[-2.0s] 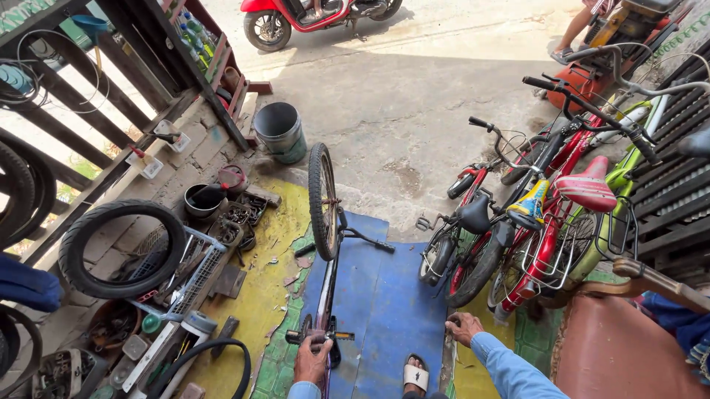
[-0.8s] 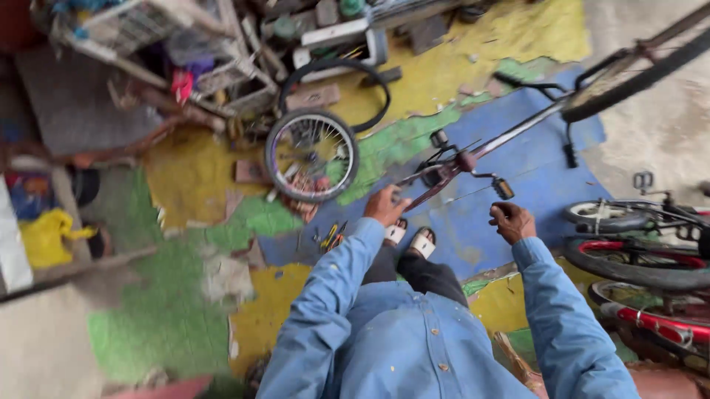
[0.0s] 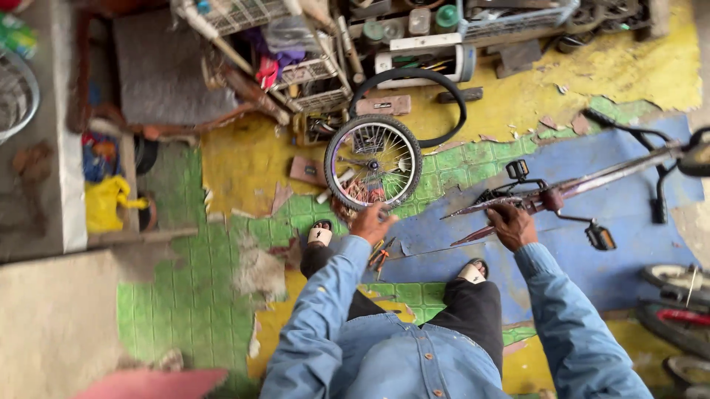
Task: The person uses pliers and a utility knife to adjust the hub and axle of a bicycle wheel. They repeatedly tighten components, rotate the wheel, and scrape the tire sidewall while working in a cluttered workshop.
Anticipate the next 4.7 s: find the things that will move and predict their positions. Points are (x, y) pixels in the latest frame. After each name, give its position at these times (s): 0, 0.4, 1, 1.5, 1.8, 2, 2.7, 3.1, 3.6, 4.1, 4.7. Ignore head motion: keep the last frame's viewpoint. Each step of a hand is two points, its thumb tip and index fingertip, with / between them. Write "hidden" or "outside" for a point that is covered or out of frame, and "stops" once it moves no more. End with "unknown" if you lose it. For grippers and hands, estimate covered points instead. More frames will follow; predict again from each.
small bicycle wheel with knobby black tire: (373, 164) (373, 164) (373, 164) (373, 164) (373, 164) (373, 164) (378, 165) (389, 196) (390, 190) (396, 197) (398, 200)
orange-handled needle-nose pliers: (382, 256) (382, 256) (382, 256) (382, 256) (382, 256) (382, 256) (382, 256) (382, 256) (382, 256) (382, 258) (399, 259)
left hand: (405, 211)/(393, 200) (322, 194)/(319, 177) (301, 204)/(299, 190) (305, 189)/(302, 175) (326, 167)/(317, 149) (335, 156)/(323, 139) (358, 169)/(363, 144) (364, 200)/(374, 184) (385, 194)/(385, 184) (384, 206)/(390, 187) (384, 207)/(392, 189)
right hand: (482, 202)/(484, 198) (406, 252)/(414, 248) (350, 269)/(361, 266) (334, 258)/(344, 256) (342, 229)/(350, 228) (347, 219)/(356, 218) (386, 243)/(396, 243) (384, 227)/(394, 228) (353, 248)/(363, 253) (370, 254)/(388, 262) (389, 254)/(386, 258)

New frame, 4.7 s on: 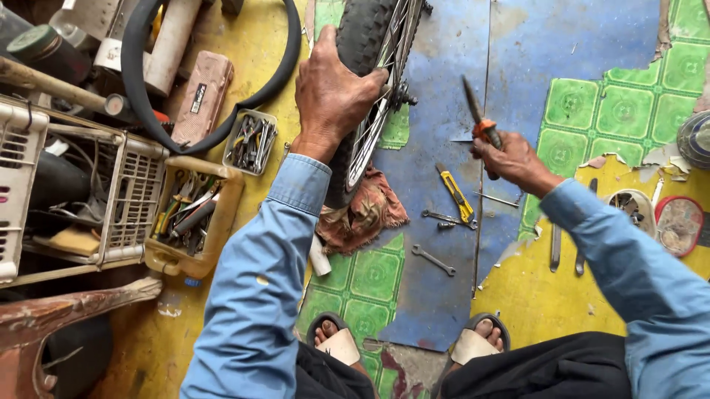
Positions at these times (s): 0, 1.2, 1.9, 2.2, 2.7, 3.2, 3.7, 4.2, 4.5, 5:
small bicycle wheel with knobby black tire: (372, 89) (402, 60) (412, 60) (406, 63) (375, 90) (370, 82) (386, 73) (394, 70) (395, 68) (410, 65)
orange-handled needle-nose pliers: (483, 125) (436, 147) (435, 140) (434, 139) (529, 59) (472, 152) (431, 149) (418, 153) (421, 148) (436, 143)
left hand: (377, 68)/(343, 38) (417, 72)/(380, 36) (425, 79)/(389, 47) (414, 89)/(382, 53) (377, 99)/(339, 57) (372, 84)/(340, 47) (395, 83)/(367, 46) (401, 82)/(370, 41) (403, 80)/(372, 41) (413, 84)/(383, 41)
right hand: (468, 142)/(472, 155) (431, 148)/(430, 162) (425, 138)/(422, 154) (431, 138)/(422, 150) (501, 74)/(499, 84) (469, 164)/(465, 165) (428, 163)/(432, 166) (412, 160)/(411, 166) (416, 153)/(415, 160) (427, 143)/(432, 161)

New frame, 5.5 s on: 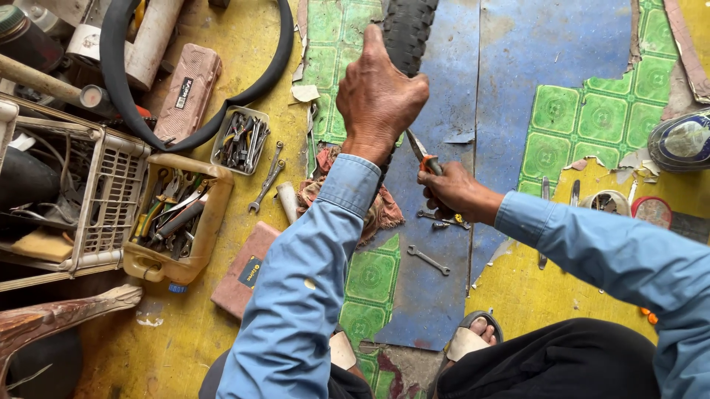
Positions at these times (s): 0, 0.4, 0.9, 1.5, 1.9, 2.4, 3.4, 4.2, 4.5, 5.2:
small bicycle wheel with knobby black tire: (403, 64) (378, 66) (385, 66) (386, 66) (387, 71) (368, 73) (344, 87) stops
orange-handled needle-nose pliers: (426, 161) (450, 196) (430, 149) (429, 143) (452, 102) (421, 177) (401, 154) (414, 154) (422, 148) (425, 106)
left hand: (410, 79)/(383, 40) (386, 72)/(356, 30) (395, 73)/(363, 30) (401, 73)/(371, 37) (397, 81)/(364, 35) (374, 70)/(347, 37) (330, 52)/(308, 33) stops
right hand: (420, 175)/(425, 187) (446, 208)/(448, 213) (428, 163)/(428, 163) (430, 158)/(433, 159) (447, 117)/(448, 122) (421, 187)/(424, 191) (398, 160)/(394, 162) (409, 162)/(412, 171) (416, 158)/(418, 166) (441, 110)/(432, 82)

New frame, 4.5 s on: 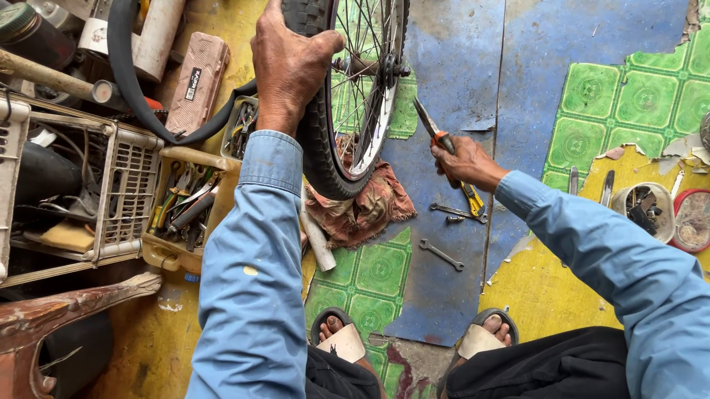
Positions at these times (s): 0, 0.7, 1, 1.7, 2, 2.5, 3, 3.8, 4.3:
small bicycle wheel with knobby black tire: (348, 75) (350, 76) (353, 74) (351, 71) (348, 74) (371, 83) stops
orange-handled needle-nose pliers: (438, 136) (443, 90) (437, 87) (452, 175) (512, 152) (442, 129) stops
left hand: (333, 36)/(308, 17) (334, 39)/(311, 15) (338, 37)/(316, 13) (332, 35)/(308, 17) (329, 38)/(306, 27) (371, 43)/(342, 11) (384, 41)/(356, 19) (388, 42)/(361, 26) (383, 39)/(358, 31)
right hand: (431, 147)/(434, 155) (460, 94)/(450, 63) (455, 92)/(443, 62) (466, 173)/(467, 161) (509, 164)/(507, 157) (443, 140)/(442, 133) (440, 138)/(441, 135) (442, 142)/(445, 140) (441, 141)/(445, 141)

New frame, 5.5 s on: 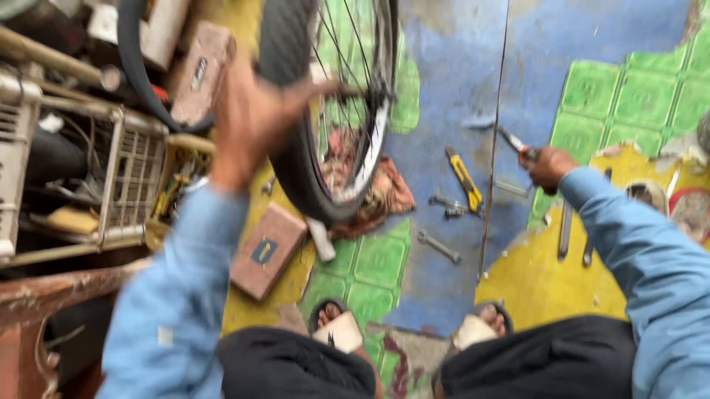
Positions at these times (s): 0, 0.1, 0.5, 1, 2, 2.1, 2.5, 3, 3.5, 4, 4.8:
small bicycle wheel with knobby black tire: (331, 94) (325, 80) (357, 90) (380, 86) (395, 95) (400, 97) (423, 104) (423, 102) (422, 98) (400, 103) (422, 104)
orange-handled needle-nose pliers: (526, 152) (525, 149) (520, 152) (520, 162) (508, 185) stops
thin metal T-shaped tool: (510, 188) (510, 188) (510, 188) (510, 188) (496, 122) (468, 109) hidden hidden hidden (462, 101) hidden
left hand: (325, 88)/(282, 73) (316, 51)/(275, 31) (349, 76)/(307, 26) (383, 81)/(340, 32) (409, 105)/(377, 74) (416, 116)/(384, 86) (438, 134)/(400, 101) (439, 133)/(400, 103) (433, 128)/(401, 97) (420, 117)/(385, 87) (441, 126)/(405, 94)
right hand: (508, 154)/(519, 159) (512, 158)/(520, 168) (512, 160)/(513, 168) (506, 167)/(510, 169) (489, 129)/(493, 126) (479, 111)/(482, 111) (463, 98)/(471, 102) (469, 106)/(479, 113) (452, 123)/(459, 129) (481, 99)/(483, 108) (465, 103)/(472, 109)

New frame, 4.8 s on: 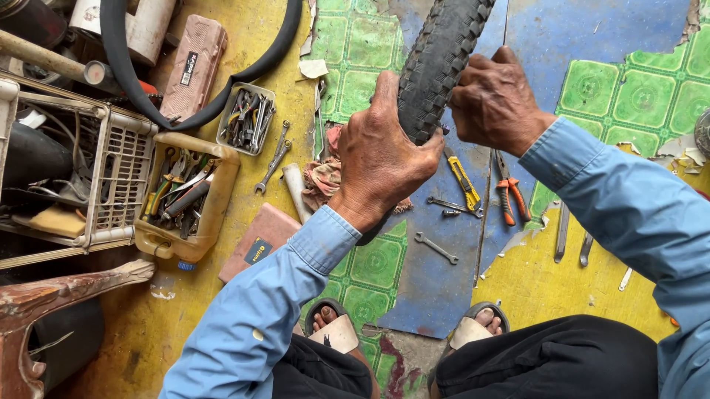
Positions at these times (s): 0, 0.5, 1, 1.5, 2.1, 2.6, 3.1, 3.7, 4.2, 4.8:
small bicycle wheel with knobby black tire: (423, 105) (423, 102) (416, 102) (396, 100) (397, 100) (405, 100) (408, 98) (411, 98) (415, 95) (389, 105)
thin metal T-shaped tool: hidden hidden (440, 107) (441, 108) (445, 98) (436, 101) hidden hidden hidden (485, 164)
left hand: (442, 129)/(405, 96) (440, 124)/(403, 92) (435, 116)/(399, 80) (419, 107)/(384, 73) (418, 108)/(383, 78) (427, 105)/(389, 73) (433, 106)/(392, 76) (432, 107)/(394, 69) (435, 106)/(396, 68) (403, 108)/(374, 81)
right hand: (464, 103)/(471, 109) (457, 106)/(475, 120) (461, 113)/(461, 114) (453, 108)/(453, 112) (467, 93)/(476, 103) (456, 96)/(460, 106) (458, 104)/(463, 114) (463, 98)/(468, 106) (453, 94)/(469, 100) (481, 169)/(489, 159)

